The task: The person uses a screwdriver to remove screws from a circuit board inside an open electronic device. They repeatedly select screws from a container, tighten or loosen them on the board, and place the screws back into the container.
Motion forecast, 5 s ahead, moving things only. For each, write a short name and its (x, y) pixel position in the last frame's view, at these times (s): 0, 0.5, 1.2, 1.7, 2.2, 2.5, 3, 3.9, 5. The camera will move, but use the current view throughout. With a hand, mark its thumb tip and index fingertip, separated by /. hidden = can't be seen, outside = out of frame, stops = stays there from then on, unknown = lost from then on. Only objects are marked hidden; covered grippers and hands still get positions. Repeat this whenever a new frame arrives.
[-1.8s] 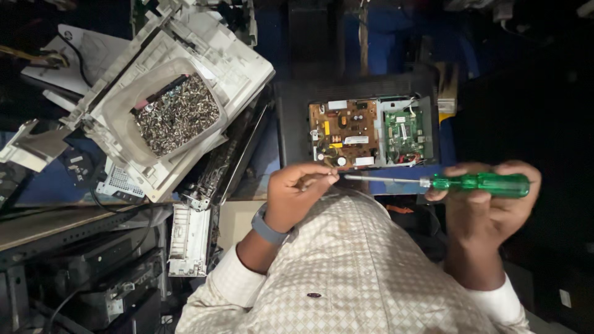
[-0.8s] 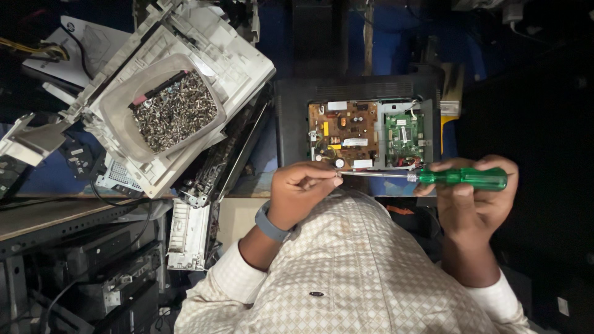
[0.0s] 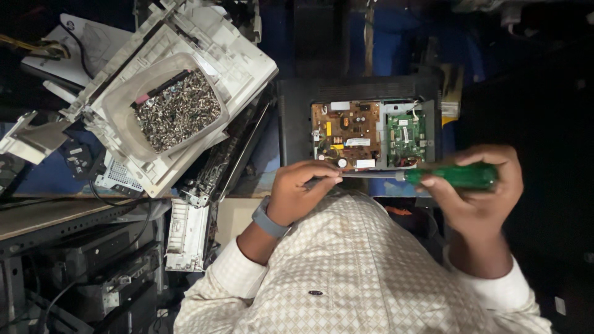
green-handled screwdriver: (420, 175) (367, 104) (322, 59) (325, 60) (324, 63) (326, 73) (313, 79) (307, 75) (312, 66)
left hand: (337, 179)/(338, 172) (320, 128)/(318, 119) (308, 102)/(309, 100) (308, 102)/(308, 99) (304, 102)/(307, 98) (310, 102)/(312, 90) (313, 90)/(316, 75) (311, 83)/(308, 67) (314, 88)/(310, 73)
right hand: (430, 169)/(460, 157) (344, 122)/(364, 89) (305, 80)/(317, 40) (307, 80)/(319, 42) (304, 81)/(317, 44) (298, 86)/(338, 63) (327, 86)/(308, 59) (310, 70)/(310, 43) (306, 84)/(303, 57)

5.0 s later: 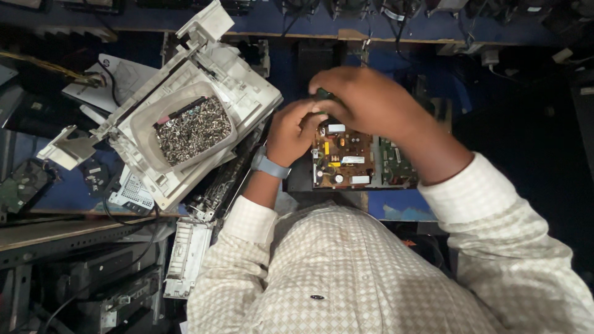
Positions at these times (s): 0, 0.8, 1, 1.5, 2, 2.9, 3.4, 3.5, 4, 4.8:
green-handled screwdriver: (322, 96) (320, 107) (319, 110) (322, 97) (331, 101) (381, 177) (381, 180) (379, 181) (384, 180) (392, 179)
small metal screw: hidden hidden hidden hidden hidden (312, 166) (314, 169) (313, 169) (319, 177) (334, 183)
left hand: (322, 115)/(319, 102) (323, 116)/(312, 103) (321, 126)/(317, 105) (323, 128)/(315, 126) (315, 123)/(314, 121) (302, 167)/(306, 162) (305, 171)/(309, 164) (306, 172)/(310, 165) (313, 179)/(316, 175) (324, 187)/(330, 181)
right hand: (317, 110)/(315, 88) (323, 120)/(304, 103) (334, 126)/(309, 99) (317, 107)/(312, 92) (320, 106)/(316, 93) (401, 188)/(405, 174) (401, 191)/(404, 177) (400, 192)/(404, 178) (414, 171)/(406, 173) (407, 183)/(423, 168)

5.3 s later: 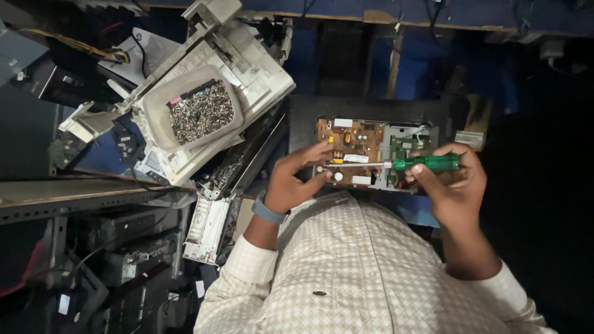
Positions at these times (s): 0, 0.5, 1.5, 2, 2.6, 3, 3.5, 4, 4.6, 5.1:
green-handled screwdriver: (397, 164) (394, 142) (371, 138) (359, 144) (354, 144) (349, 143) (317, 140) (311, 120) (316, 114) (299, 116)
left hand: (327, 172)/(326, 141) (321, 147)/(305, 126) (306, 151)/(310, 143) (309, 151)/(310, 143) (310, 152)/(310, 143) (311, 151)/(310, 143) (311, 151)/(311, 142) (314, 148)/(307, 132) (320, 139)/(323, 122) (311, 132)/(309, 124)
right hand: (417, 167)/(436, 152) (413, 145)/(434, 137) (383, 143)/(404, 131) (368, 149)/(384, 133) (360, 149)/(375, 134) (353, 148)/(367, 130) (303, 155)/(310, 129) (281, 123)/(332, 122) (300, 126)/(316, 98) (314, 116)/(317, 102)

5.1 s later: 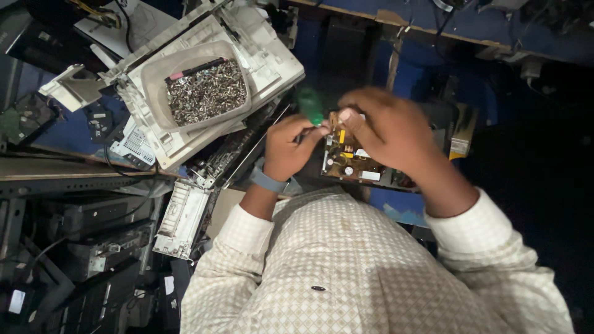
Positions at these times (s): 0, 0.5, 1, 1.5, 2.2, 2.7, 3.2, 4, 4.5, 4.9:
green-handled screwdriver: (314, 113) (298, 106) (335, 117) (328, 113) (334, 113) (369, 123) (410, 154) (388, 158) (403, 163) (411, 173)
left hand: (324, 131)/(324, 122) (312, 129)/(316, 122) (337, 148)/(334, 137) (337, 148)/(333, 133) (340, 145)/(338, 137) (350, 142)/(354, 131) (320, 130)/(325, 121) (311, 130)/(314, 126) (332, 151)/(338, 141) (339, 160)/(342, 151)
right hand: (339, 116)/(342, 102) (337, 147)/(340, 140) (344, 152)/(345, 144) (343, 151)/(347, 146) (367, 165)/(370, 153) (380, 133)/(405, 109) (418, 159)/(441, 144) (390, 167)/(412, 151) (408, 172)/(434, 158) (426, 181)/(449, 170)

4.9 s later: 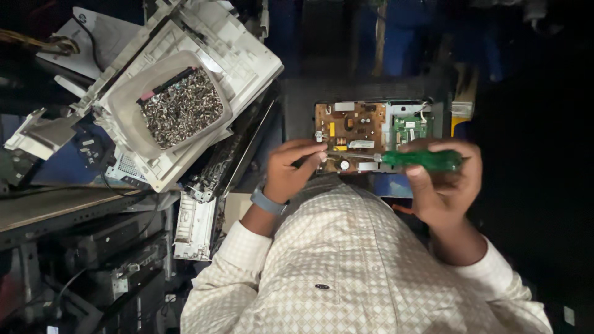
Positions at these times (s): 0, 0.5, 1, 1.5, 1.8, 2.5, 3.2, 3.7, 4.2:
green-handled screwdriver: (394, 159) (412, 170) (411, 180) (396, 185) (392, 187) (397, 194) (385, 198) (404, 198) (441, 201)
clear plastic container of screws: (172, 105) (172, 105) (172, 105) (172, 105) (172, 105) (172, 105) (178, 96) (216, 118) (374, 178)
left hand: (322, 153)/(323, 144) (198, 131)/(195, 124) (193, 126)/(194, 121) (189, 113)/(186, 108) (192, 110)/(186, 109) (183, 116)/(181, 109) (150, 138)/(147, 139) (187, 164)/(178, 174) (314, 198)/(307, 189)
right hand: (410, 165)/(434, 150) (440, 169)/(454, 156) (434, 178)/(447, 165) (415, 185)/(427, 172) (407, 187)/(417, 176) (402, 195)/(407, 181) (375, 207)/(379, 196) (383, 198)/(388, 186) (428, 216)/(412, 194)

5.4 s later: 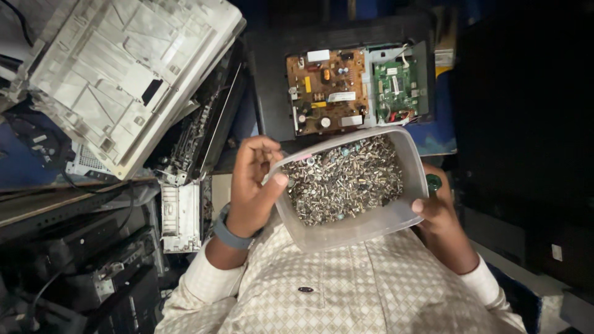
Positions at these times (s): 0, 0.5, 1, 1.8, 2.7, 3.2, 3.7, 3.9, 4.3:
green-handled screwdriver: (432, 183) (430, 185) (420, 188) (421, 180) (414, 177) (414, 177) (409, 178) (414, 179) (409, 184)
clear plastic container of screws: (347, 187) (346, 188) (345, 190) (348, 180) (348, 174) (350, 175) (340, 178) (345, 178) (337, 185)
left hand: (283, 176)/(276, 147) (290, 171)/(280, 160) (326, 194)/(335, 175) (331, 191)/(328, 180) (334, 187)/(323, 178) (336, 190)/(326, 179) (323, 195)/(321, 189) (311, 199)/(321, 187) (333, 203)/(349, 176)
right hand: (416, 203)/(415, 170) (413, 207)/(408, 171) (403, 211)/(384, 178) (405, 196)/(402, 166) (395, 196)/(386, 168) (393, 195)/(379, 164) (395, 197)/(379, 168) (398, 198)/(383, 170) (397, 208)/(377, 170)

